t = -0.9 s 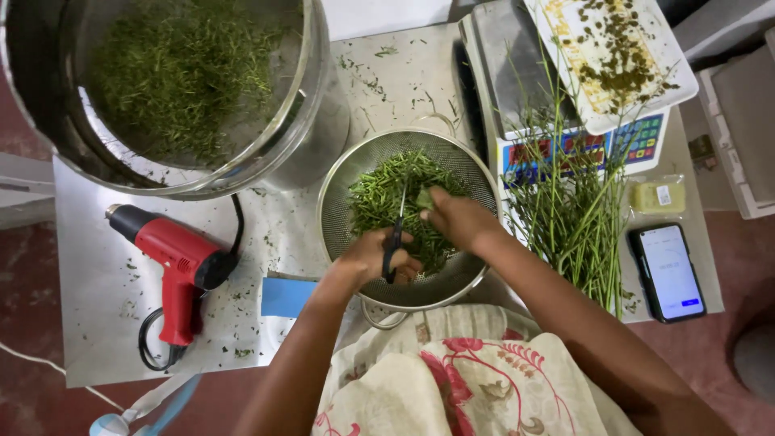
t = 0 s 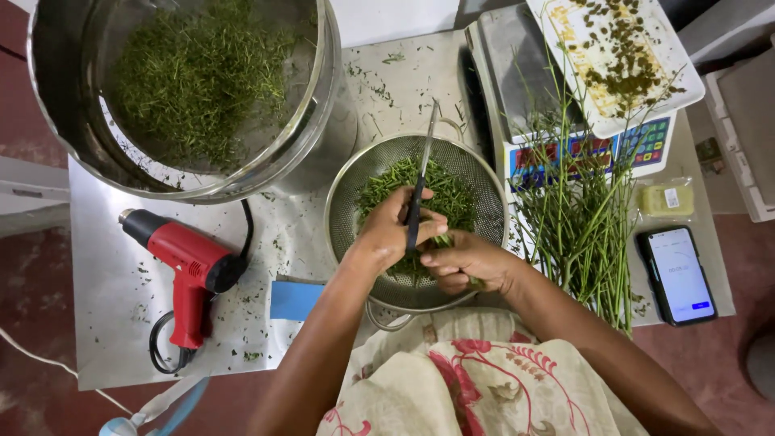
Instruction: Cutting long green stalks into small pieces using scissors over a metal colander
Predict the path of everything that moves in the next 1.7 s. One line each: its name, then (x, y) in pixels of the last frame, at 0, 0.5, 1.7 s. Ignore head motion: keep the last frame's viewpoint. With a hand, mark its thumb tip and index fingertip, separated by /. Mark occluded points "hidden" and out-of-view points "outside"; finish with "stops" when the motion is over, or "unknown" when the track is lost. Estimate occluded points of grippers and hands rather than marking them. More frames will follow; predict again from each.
black-handled scissors: (419, 188) (429, 191) (409, 235)
small bunch of green stalks: (446, 246) (450, 246) (427, 205)
left hand: (449, 228)/(436, 195) (452, 235)/(437, 199) (425, 259)/(416, 249)
right hand: (423, 261)/(429, 259) (422, 262)/(413, 237) (432, 214)/(433, 224)

